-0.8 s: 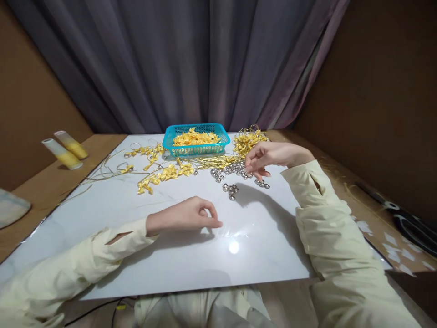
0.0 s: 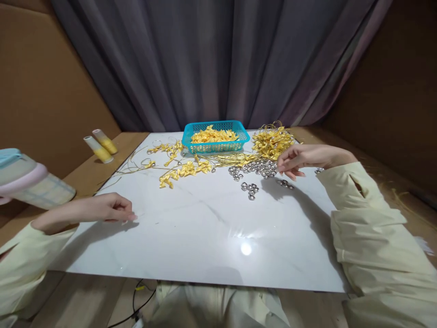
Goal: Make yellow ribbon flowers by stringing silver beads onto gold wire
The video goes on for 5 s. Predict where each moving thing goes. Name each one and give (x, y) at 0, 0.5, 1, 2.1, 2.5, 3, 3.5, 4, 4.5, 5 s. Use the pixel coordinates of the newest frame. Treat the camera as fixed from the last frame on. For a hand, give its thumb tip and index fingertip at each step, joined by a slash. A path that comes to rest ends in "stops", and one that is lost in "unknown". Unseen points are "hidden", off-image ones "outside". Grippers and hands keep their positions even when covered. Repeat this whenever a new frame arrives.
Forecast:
thin gold wire strand: (207, 196) (206, 194) (276, 176) (281, 178) (266, 176) (278, 170) (281, 177) (257, 178) (234, 194) (225, 201)
left hand: (141, 218)/(121, 225) (122, 210)/(104, 218) (151, 183)/(150, 184) (261, 171)/(265, 184) (229, 177)/(228, 184) (269, 168)/(265, 158) (268, 183)/(238, 183) (219, 192)/(194, 195) (179, 206)/(163, 221) (152, 197)/(141, 201)
right hand: (279, 169)/(283, 177) (291, 169)/(300, 177) (283, 177)/(292, 181) (300, 168)/(301, 172) (305, 168)/(305, 172) (294, 170)/(297, 173) (301, 166)/(303, 170) (306, 166)/(311, 169) (294, 178)/(303, 181) (300, 190)/(309, 194)

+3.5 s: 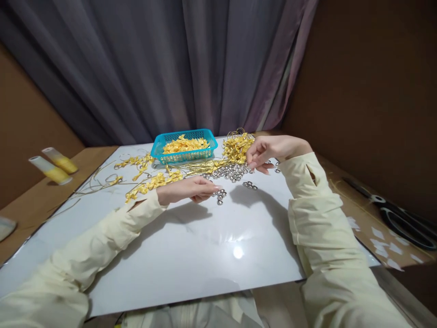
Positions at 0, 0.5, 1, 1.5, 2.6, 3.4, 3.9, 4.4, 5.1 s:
thin gold wire strand: (236, 180) (217, 184) (200, 202) (192, 210) (210, 209) (195, 214) (187, 213) (180, 211) (241, 211)
left hand: (224, 188)/(199, 191) (181, 202)/(156, 209) (144, 222)/(127, 242) (112, 217)/(102, 223) (151, 211)/(144, 220) (112, 220)/(104, 232) (83, 215)/(76, 226) (67, 216)/(57, 223) (241, 214)/(242, 221)
right hand: (251, 169)/(256, 172) (257, 168)/(263, 170) (253, 180)/(261, 181) (257, 190)/(266, 193) (267, 195)/(279, 196) (265, 201)/(277, 202) (266, 202)/(277, 202) (265, 202)/(278, 203) (243, 212)/(252, 213)

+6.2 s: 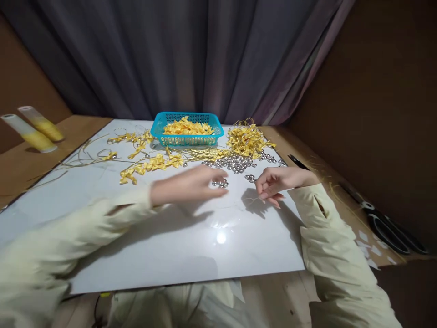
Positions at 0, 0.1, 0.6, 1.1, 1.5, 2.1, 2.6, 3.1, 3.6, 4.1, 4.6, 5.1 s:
thin gold wire strand: (251, 199) (254, 199) (254, 196) (223, 188) (199, 194) (199, 193) (266, 197) (273, 197) (274, 199) (268, 205) (234, 207) (222, 210)
right hand: (262, 200)/(268, 202) (265, 201)/(270, 202) (274, 202)/(249, 195) (272, 206)/(250, 204) (273, 204)/(256, 205) (277, 199)/(261, 202) (279, 200)/(282, 205) (286, 199)/(288, 203) (286, 200)/(288, 203) (282, 199)/(288, 204) (279, 199)/(286, 203) (282, 204)/(285, 208)

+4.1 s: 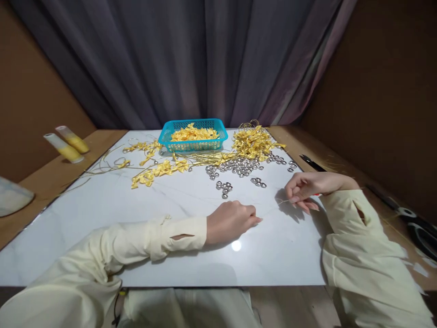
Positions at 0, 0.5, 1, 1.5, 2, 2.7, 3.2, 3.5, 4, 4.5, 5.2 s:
thin gold wire strand: (274, 209) (238, 210) (226, 214) (225, 213) (282, 203) (242, 197) (209, 196) (207, 192) (210, 201) (213, 202) (214, 190)
small yellow ribbon bow: hidden hidden hidden hidden hidden hidden (120, 222) (86, 234) stops
left hand: (259, 219)/(250, 223) (185, 212)/(179, 223) (142, 210)/(136, 224) (133, 209)/(126, 218) (171, 198)/(178, 172) (218, 197)/(197, 208) (132, 201)/(118, 210) (114, 201)/(102, 208) (118, 211)/(112, 220) (113, 211)/(110, 221) (147, 179)/(145, 183)
right hand: (290, 202)/(298, 207) (287, 203)/(296, 207) (292, 208)/(296, 212) (292, 209)/(302, 212) (287, 202)/(301, 207) (271, 193)/(283, 193) (275, 184)/(291, 191) (276, 180)/(292, 188) (280, 186)/(295, 194) (286, 189)/(298, 199) (264, 194)/(280, 201)

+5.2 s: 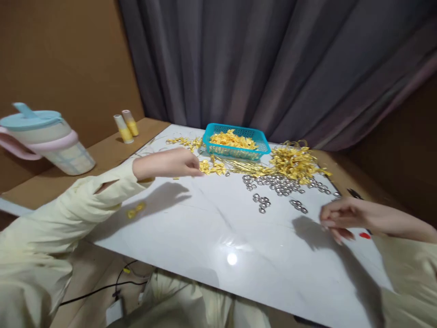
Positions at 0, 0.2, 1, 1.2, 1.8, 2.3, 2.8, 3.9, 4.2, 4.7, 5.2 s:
thin gold wire strand: (263, 204) (308, 224) (325, 219) (323, 217) (281, 201) (257, 203) (251, 203) (265, 214) (262, 213) (267, 215) (263, 212)
left hand: (200, 176)/(193, 179) (239, 205)/(241, 202) (313, 211)/(312, 219) (316, 211)/(312, 217) (239, 185)/(236, 184) (181, 183)/(175, 187) (167, 180)/(156, 184) (182, 213)/(180, 195) (179, 210)/(171, 193) (194, 213)/(190, 189) (187, 209)/(176, 188)
right hand: (319, 224)/(334, 236) (320, 225)/(323, 232) (344, 226)/(335, 227) (341, 224)/(326, 222) (342, 219)/(328, 218) (340, 215)/(329, 219) (337, 217)/(327, 220) (331, 224)/(341, 239) stops

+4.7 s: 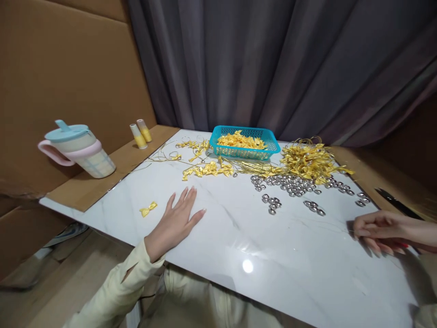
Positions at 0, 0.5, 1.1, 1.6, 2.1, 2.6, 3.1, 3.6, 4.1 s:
thin gold wire strand: (277, 216) (272, 213) (255, 209) (258, 205) (270, 210) (265, 212) (265, 210) (264, 211) (258, 210)
left hand: (201, 212)/(198, 190) (195, 209)/(185, 189) (181, 203)/(181, 189) (179, 198)/(180, 191) (197, 226)/(200, 202) (185, 214)/(184, 197) (185, 208)/(184, 187) (181, 207)/(185, 190) (178, 205)/(183, 191)
right hand: (349, 230)/(370, 247) (352, 228)/(369, 243) (360, 228)/(363, 237) (355, 223)/(369, 232) (355, 223)/(367, 232) (354, 223)/(367, 236) (353, 225)/(370, 238) (354, 225)/(367, 234) (358, 225)/(372, 235)

